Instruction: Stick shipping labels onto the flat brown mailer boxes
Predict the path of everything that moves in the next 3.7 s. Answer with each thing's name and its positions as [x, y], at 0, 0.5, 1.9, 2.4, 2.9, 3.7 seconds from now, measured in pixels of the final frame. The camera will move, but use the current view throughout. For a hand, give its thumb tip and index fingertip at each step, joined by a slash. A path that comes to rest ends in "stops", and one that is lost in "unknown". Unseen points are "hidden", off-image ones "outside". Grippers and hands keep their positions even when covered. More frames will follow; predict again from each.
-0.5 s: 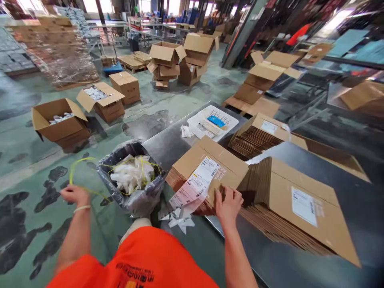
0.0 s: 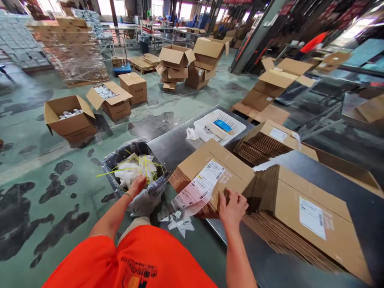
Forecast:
strip of shipping labels: [200, 187] [200, 187] [172, 201] [180, 197] [195, 205] [186, 219]
yellow plastic strap: [123, 170] [142, 162] stops
flat brown mailer box: [214, 174] [214, 174] [214, 174] [212, 173] [316, 215] [316, 218]
left hand: [152, 181]/[145, 184] [165, 182]/[164, 179] [170, 189]/[161, 194] [185, 173]/[181, 174] [200, 195]/[196, 192] [190, 214]/[188, 190]
right hand: [221, 193]/[225, 191] [220, 193]/[222, 190] [201, 161]/[210, 154] [227, 200]/[229, 199] [331, 232]/[364, 240] [194, 210]/[192, 204]

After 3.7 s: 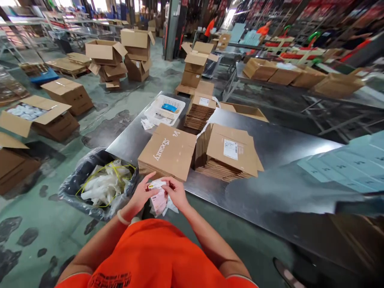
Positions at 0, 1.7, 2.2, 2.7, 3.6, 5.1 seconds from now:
strip of shipping labels: [158, 197] hidden [156, 180] [153, 186] [157, 201] hidden
flat brown mailer box: [169, 151] [169, 153] [186, 148] [225, 140] [233, 148] [233, 148]
right hand: [162, 186]/[160, 182] [188, 151]/[195, 147] [206, 162]/[208, 162] [250, 152]/[250, 157] [158, 191]/[160, 188] [196, 163]/[198, 166]

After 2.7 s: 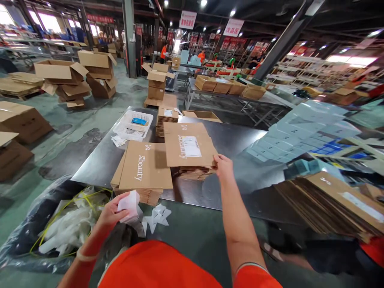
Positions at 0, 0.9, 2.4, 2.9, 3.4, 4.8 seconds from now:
strip of shipping labels: [130, 207] [137, 222] hidden [139, 204] [137, 216] [122, 202]
flat brown mailer box: [190, 145] [196, 150] [196, 150] hidden hidden hidden
flat brown mailer box: [145, 166] [145, 166] [147, 164] [194, 149] stops
right hand: [209, 151]/[210, 155] [136, 212]/[139, 207] [170, 171]/[172, 173] [181, 171]/[184, 168] [135, 204]/[137, 199] [157, 168]/[160, 166]

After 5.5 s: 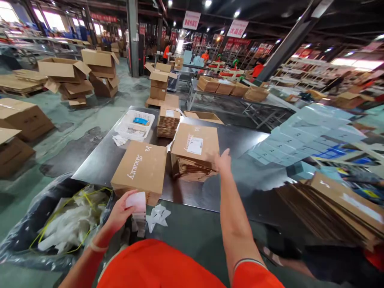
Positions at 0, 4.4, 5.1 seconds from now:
strip of shipping labels: [137, 206] [130, 207] [122, 198]
left hand: [139, 207]/[138, 193] [130, 214]/[129, 214] [119, 188]/[119, 181]
right hand: [209, 149]/[216, 148] [149, 159]/[150, 157] [159, 181]/[162, 178]

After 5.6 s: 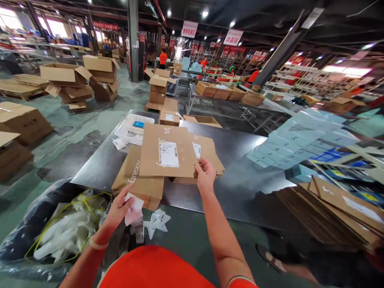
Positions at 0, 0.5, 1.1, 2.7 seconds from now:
strip of shipping labels: [134, 210] [138, 215] [133, 218] [124, 214]
flat brown mailer box: [168, 151] [196, 149] stops
flat brown mailer box: [138, 174] [138, 174] [138, 174] [148, 163]
left hand: [135, 197]/[135, 187] [138, 211]/[137, 199] [136, 217]/[134, 205] [123, 203]/[124, 196]
right hand: [195, 163]/[199, 158] [173, 183]/[176, 178] [136, 205]/[137, 205] [171, 173]/[172, 164]

